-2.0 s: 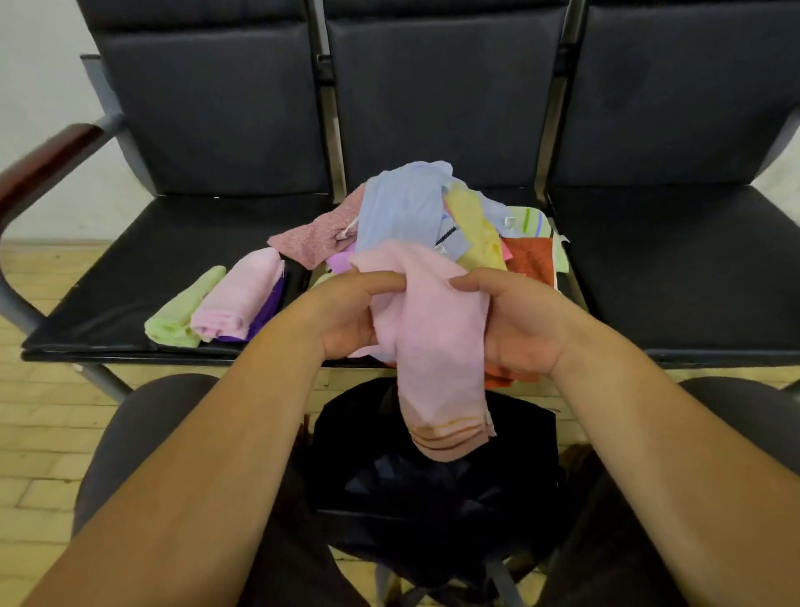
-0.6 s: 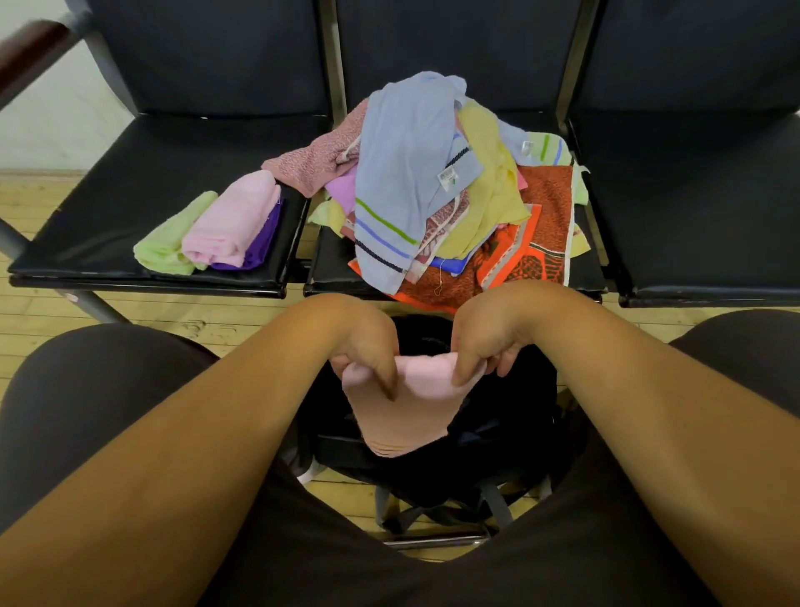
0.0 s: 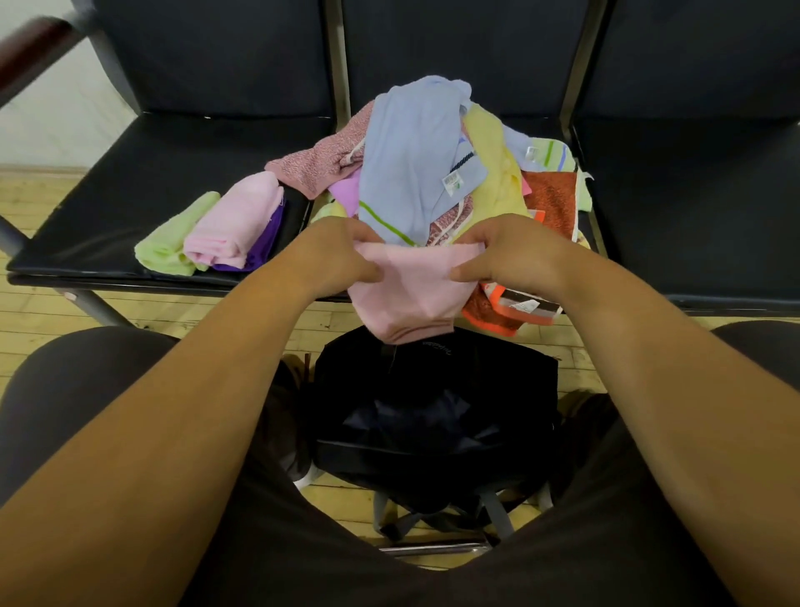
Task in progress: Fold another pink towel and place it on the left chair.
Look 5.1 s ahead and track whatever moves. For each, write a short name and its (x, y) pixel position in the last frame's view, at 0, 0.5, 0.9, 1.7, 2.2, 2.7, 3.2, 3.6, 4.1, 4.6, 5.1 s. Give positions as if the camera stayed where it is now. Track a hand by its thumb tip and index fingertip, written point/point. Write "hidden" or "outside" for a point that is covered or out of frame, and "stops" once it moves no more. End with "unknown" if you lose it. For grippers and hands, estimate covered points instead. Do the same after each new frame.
pink striped towel: (415, 288) (420, 268) (418, 242) (441, 240) (426, 260) (437, 262) (421, 239) (423, 241) (429, 236) (435, 201) (414, 193)
left hand: (379, 276)/(385, 252) (370, 189)/(346, 218) (363, 135)/(370, 177) (393, 167)/(403, 171) (389, 189)/(413, 197) (407, 237)/(395, 193) (381, 209)/(366, 229) (380, 169)/(385, 186) (390, 214)/(399, 207) (371, 206)/(380, 178) (344, 168)/(374, 167)
right hand: (454, 273)/(454, 259) (467, 211)/(472, 215) (462, 183)/(465, 188) (496, 149)/(475, 156) (459, 203)/(442, 216) (473, 204)/(466, 196) (453, 234)/(455, 231) (453, 197)/(449, 200) (465, 226)/(454, 213) (493, 180)/(474, 171) (502, 151)/(458, 170)

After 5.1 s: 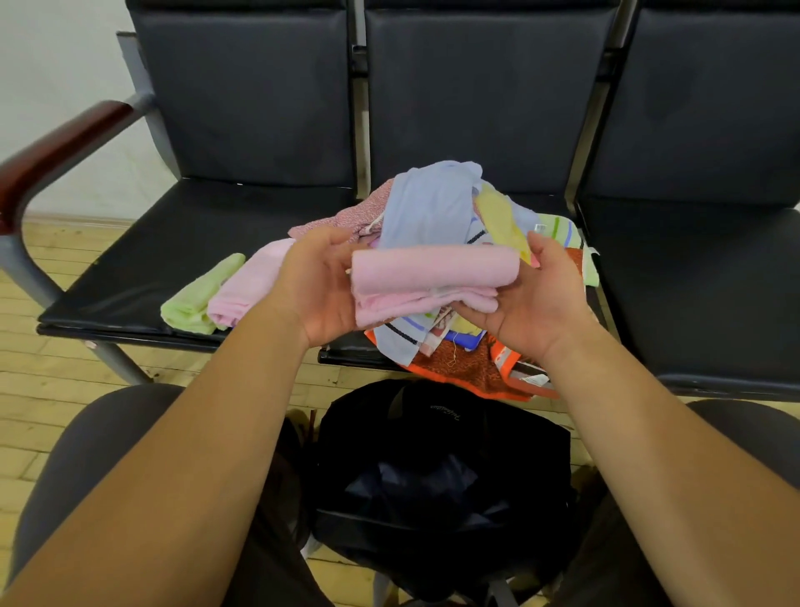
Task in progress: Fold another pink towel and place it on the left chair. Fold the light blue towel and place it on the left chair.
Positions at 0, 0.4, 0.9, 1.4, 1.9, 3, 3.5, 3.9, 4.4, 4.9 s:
pink striped towel: (431, 278) (376, 288) (263, 254) (201, 249) (217, 274) (195, 277) stops
light blue striped towel: (430, 208) (430, 208) (430, 208) (430, 208) (430, 208) (430, 208) (430, 208) (430, 211) (429, 214) (455, 243)
left hand: (367, 252)/(395, 254) (344, 286)/(343, 274) (217, 263)/(213, 256) (175, 267)/(166, 278) (189, 282)/(175, 280) (445, 278)/(441, 287) (447, 309)/(453, 291) unknown
right hand: (514, 240)/(472, 253) (414, 274)/(414, 269) (302, 231)/(314, 228) (220, 216)/(223, 215) (225, 240)/(240, 241) (504, 256)/(488, 258) (508, 318)/(503, 327) (504, 296)/(487, 295) (491, 305)/(474, 296) (477, 269)/(477, 278)

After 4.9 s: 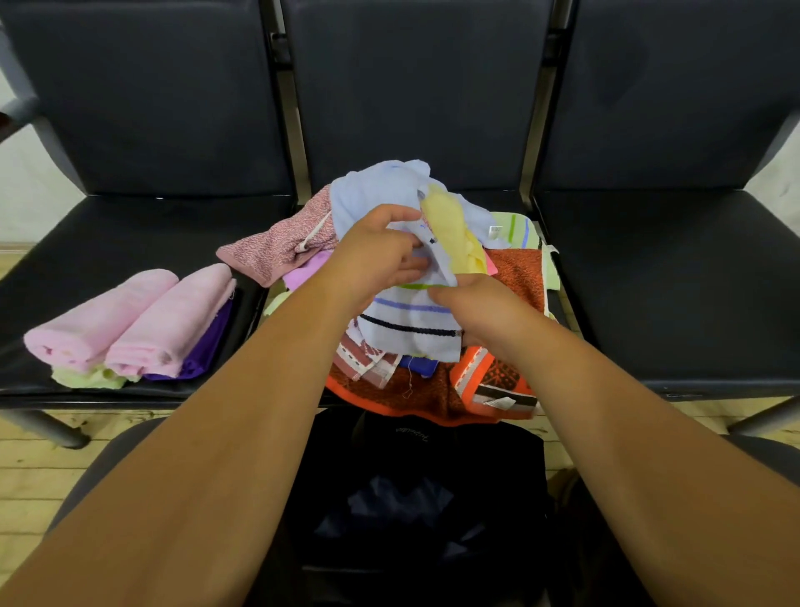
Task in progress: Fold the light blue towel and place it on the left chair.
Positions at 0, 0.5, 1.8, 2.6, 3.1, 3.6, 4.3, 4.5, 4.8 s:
light blue striped towel: (400, 257) (410, 228) (398, 234) (399, 241) (365, 254) (330, 80) (318, 94) (392, 127) (382, 169)
left hand: (408, 254)/(420, 226) (428, 305)/(421, 253) (422, 251)/(401, 297) (285, 188)/(294, 220) (211, 161)/(258, 241) outside unknown
right hand: (424, 290)/(426, 298) (471, 271)/(449, 272) (452, 257)/(432, 259) (505, 232)/(485, 244) (471, 238)/(475, 286) unknown

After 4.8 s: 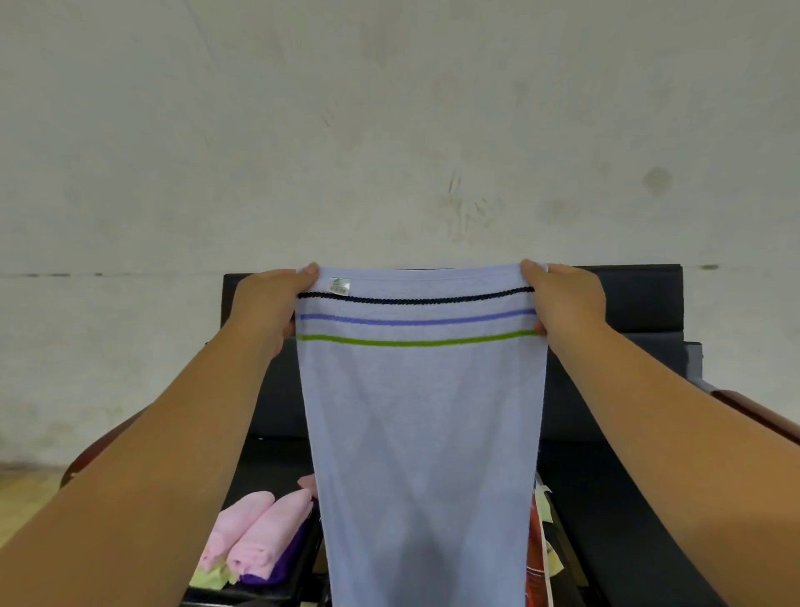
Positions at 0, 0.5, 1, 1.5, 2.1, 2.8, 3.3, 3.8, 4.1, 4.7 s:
light blue striped towel: (425, 436) (420, 447) (427, 469) (425, 472) (428, 464) (453, 458) (451, 458) (410, 430) (425, 427) (413, 533)
left hand: (322, 265)/(314, 278) (338, 284)/(335, 287) (421, 306)/(420, 312) (418, 321)/(421, 333) (395, 376)/(416, 363) (422, 347)/(403, 344) (402, 352)/(361, 369) (376, 306)/(376, 296) (383, 295)/(391, 300) (385, 419)/(404, 429)
right hand: (531, 257)/(532, 290) (499, 271)/(510, 290) (434, 305)/(429, 329) (417, 333)/(417, 350) (455, 306)/(435, 302) (458, 317)/(437, 320) (468, 309)/(447, 314) (468, 294)/(449, 290) (485, 320)/(426, 344) (465, 413)/(436, 406)

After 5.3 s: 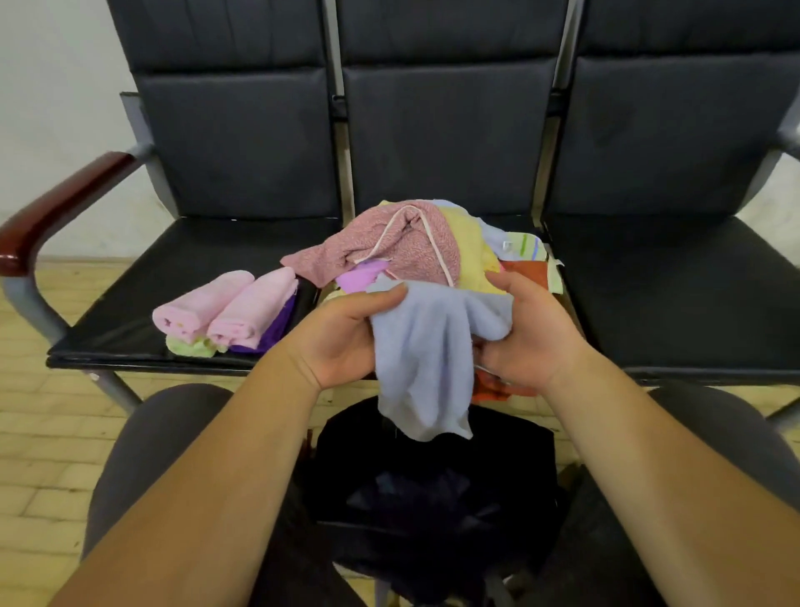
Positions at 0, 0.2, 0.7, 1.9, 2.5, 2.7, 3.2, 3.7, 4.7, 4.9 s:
light blue striped towel: (429, 348) (423, 347) (431, 402) (420, 416) (408, 382) (411, 384) (411, 365) (412, 352) (437, 358) (427, 356)
left hand: (407, 294)/(433, 301) (398, 295)/(422, 293) (393, 354)/(398, 347) (386, 390)/(372, 381) (364, 341)/(378, 324) (365, 340)/(374, 334) (356, 324)/(371, 321) (366, 320)/(366, 317) (401, 303)/(419, 317) (397, 308)/(402, 298)
right hand: (480, 276)/(450, 286) (470, 283)/(453, 283) (446, 371)/(453, 367) (439, 399)/(462, 383) (457, 341)/(443, 338) (458, 335)/(450, 336) (460, 323)/(454, 319) (455, 317)/(454, 321) (461, 285)/(442, 298) (453, 313)/(439, 314)

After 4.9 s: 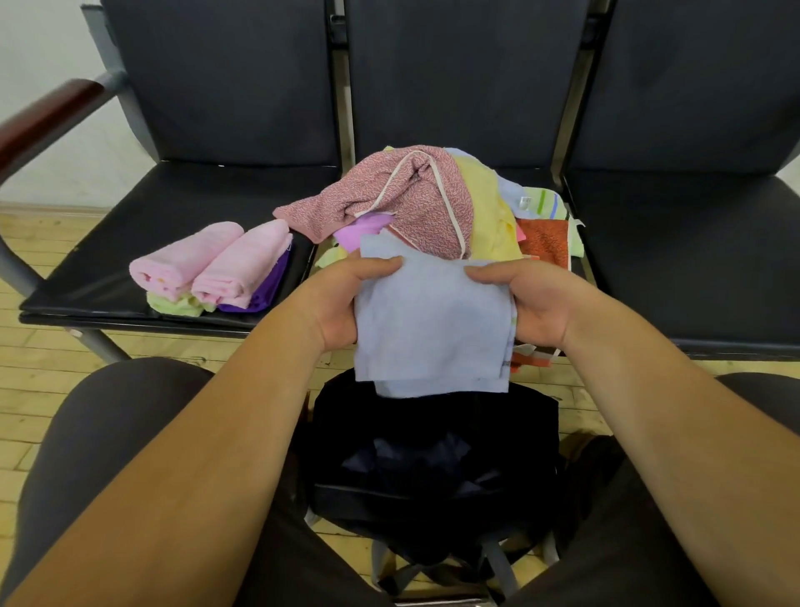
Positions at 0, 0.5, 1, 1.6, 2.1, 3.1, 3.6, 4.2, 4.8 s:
light blue striped towel: (435, 323) (423, 306) (427, 299) (434, 294) (436, 267) (328, 267) (221, 210) (232, 240) (207, 236)
left hand: (403, 268)/(409, 258) (400, 289)/(398, 238) (393, 274)/(393, 270) (390, 282)/(406, 267) (359, 260)/(387, 248) (306, 272)/(297, 273) (200, 236)/(192, 238) (203, 244)/(192, 257) (289, 213)/(285, 225)
right hand: (467, 276)/(450, 277) (451, 275)/(457, 245) (463, 275)/(467, 282) (475, 286)/(459, 271) (507, 233)/(483, 233) (375, 248)/(375, 249) (264, 180)/(269, 181) (258, 202)/(265, 206) (319, 191)/(319, 197)

